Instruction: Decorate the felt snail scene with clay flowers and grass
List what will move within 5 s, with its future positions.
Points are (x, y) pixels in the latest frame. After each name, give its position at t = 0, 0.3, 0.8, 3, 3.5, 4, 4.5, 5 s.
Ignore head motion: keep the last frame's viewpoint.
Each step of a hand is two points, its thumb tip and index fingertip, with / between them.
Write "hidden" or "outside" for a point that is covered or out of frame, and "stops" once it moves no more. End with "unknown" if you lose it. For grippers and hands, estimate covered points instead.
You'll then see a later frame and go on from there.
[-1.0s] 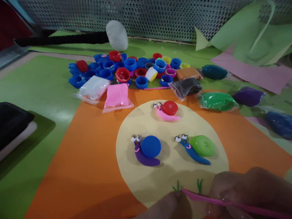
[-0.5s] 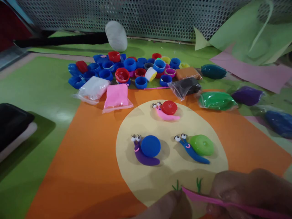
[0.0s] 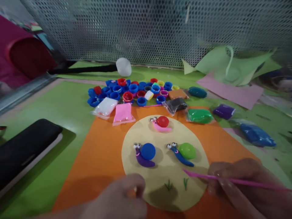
pink sculpting tool: (234, 181) (237, 160) (214, 127) (223, 179) (223, 179) hidden hidden hidden
bag of white clay: (105, 108) (105, 108) (105, 108) (112, 101) (120, 103) (138, 121) (154, 127) (152, 119)
left hand: (130, 192)/(151, 191) (125, 145)/(127, 152) (137, 128)/(136, 126) (72, 110)/(89, 109) (84, 119)/(99, 118) (101, 145)/(107, 147) (127, 175)/(128, 179) (126, 164)/(143, 158)
right hand: (224, 176)/(225, 178) (227, 159)/(227, 163) (233, 119)/(225, 124) unknown

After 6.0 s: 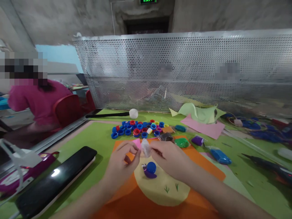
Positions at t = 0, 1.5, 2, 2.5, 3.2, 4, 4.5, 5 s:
bag of white clay: (146, 148) (146, 150) (147, 155) (145, 159) (145, 157) (149, 148) (144, 154) (139, 154)
left hand: (138, 152)/(136, 159) (138, 153)/(141, 153) (138, 152)/(143, 156) (138, 154)/(144, 158) (137, 152)/(143, 157) (134, 145)/(137, 146) (140, 152)/(144, 154) (138, 154)/(140, 154)
right hand: (154, 150)/(158, 159) (148, 158)/(147, 143) unknown

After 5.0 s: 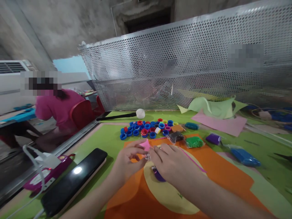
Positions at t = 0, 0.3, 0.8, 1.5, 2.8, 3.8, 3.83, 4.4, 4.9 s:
bag of white clay: (148, 156) (152, 153) (149, 157) (157, 159) (159, 168) (126, 148) (127, 148) (126, 150) (125, 153)
left hand: (146, 156)/(149, 156) (147, 154)/(150, 152) (146, 156)/(151, 157) (147, 159)/(150, 161) (152, 165)/(147, 168) (126, 143)/(126, 141) (126, 143)/(126, 141) (144, 155)/(138, 152) (147, 153)/(146, 159)
right hand: (159, 158)/(152, 150) (167, 159)/(156, 154) (162, 157)/(154, 152) (157, 164)/(155, 165) (155, 154)/(155, 162) (147, 152)/(147, 149) (147, 151)/(147, 148) (146, 143)/(154, 148) (143, 145)/(150, 158)

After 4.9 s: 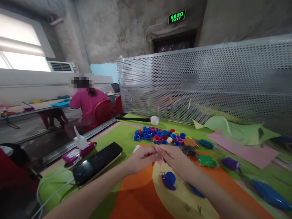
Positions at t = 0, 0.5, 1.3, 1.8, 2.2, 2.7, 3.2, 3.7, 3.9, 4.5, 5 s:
bag of pink clay: (158, 152) (159, 151) (162, 149) (160, 155) (159, 155) (161, 148) (157, 153) (156, 155) (158, 153) (164, 150) (164, 147)
small lump of pale pink clay: hidden hidden hidden hidden hidden hidden hidden hidden (137, 134) (155, 142) (159, 159)
left hand: (161, 154)/(158, 160) (155, 149)/(152, 159) (152, 147)/(154, 147) (155, 151)/(155, 156) (152, 152)/(154, 153) (153, 139)/(154, 145) (153, 147)/(155, 147) (150, 149)/(152, 149) (145, 138)/(144, 137) (157, 148)/(157, 139) (164, 165)/(168, 145)
right hand: (159, 147)/(163, 160) (159, 158)/(156, 144) (160, 154)/(161, 147) (161, 160)/(160, 155) (160, 161)/(160, 155) (161, 152)/(165, 149) (158, 159)/(158, 150) (157, 162)/(157, 153) (160, 157)/(161, 152) (161, 150)/(156, 142) (165, 162)/(161, 163)

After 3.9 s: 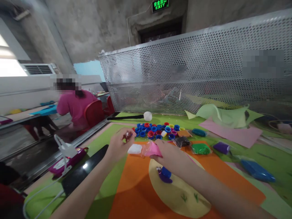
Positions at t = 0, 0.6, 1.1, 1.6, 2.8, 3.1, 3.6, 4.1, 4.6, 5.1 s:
bag of pink clay: (152, 150) (159, 146) stops
small lump of pale pink clay: (127, 134) (147, 140) (152, 158) hidden hidden (160, 160) (167, 160) (165, 163) (163, 167) (159, 158)
left hand: (137, 137)/(135, 137) (150, 146)/(150, 136) (156, 164)/(160, 141) (162, 168)/(164, 145) (163, 172)/(162, 150) (158, 160)/(159, 145) (159, 164)/(161, 144) (163, 162)/(160, 150) (163, 165)/(163, 157) (159, 155)/(159, 147)
right hand: (154, 154)/(155, 149) (154, 147)/(149, 140) (157, 159)/(153, 161) (164, 168)/(155, 168) (165, 169)/(162, 160) (172, 158)/(168, 150) (168, 159)/(165, 157) (169, 163)/(162, 162) (166, 165)/(157, 155) (172, 154)/(166, 148)

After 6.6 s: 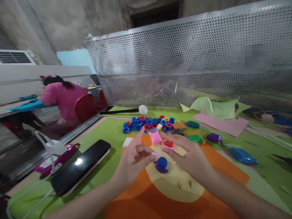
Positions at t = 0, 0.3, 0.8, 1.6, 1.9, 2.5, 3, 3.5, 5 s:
left hand: (157, 157)/(141, 128) (159, 163)/(144, 130) (160, 164)/(140, 129) (158, 158)/(135, 128) (159, 161)/(137, 129) (158, 159)/(134, 129) stops
right hand: (163, 149)/(158, 138) (158, 159)/(153, 164) (159, 159)/(155, 154) (162, 151)/(160, 155) (160, 157)/(156, 155) (162, 153)/(158, 157) (163, 149)/(159, 152) (165, 147)/(159, 146) (160, 155)/(157, 144)

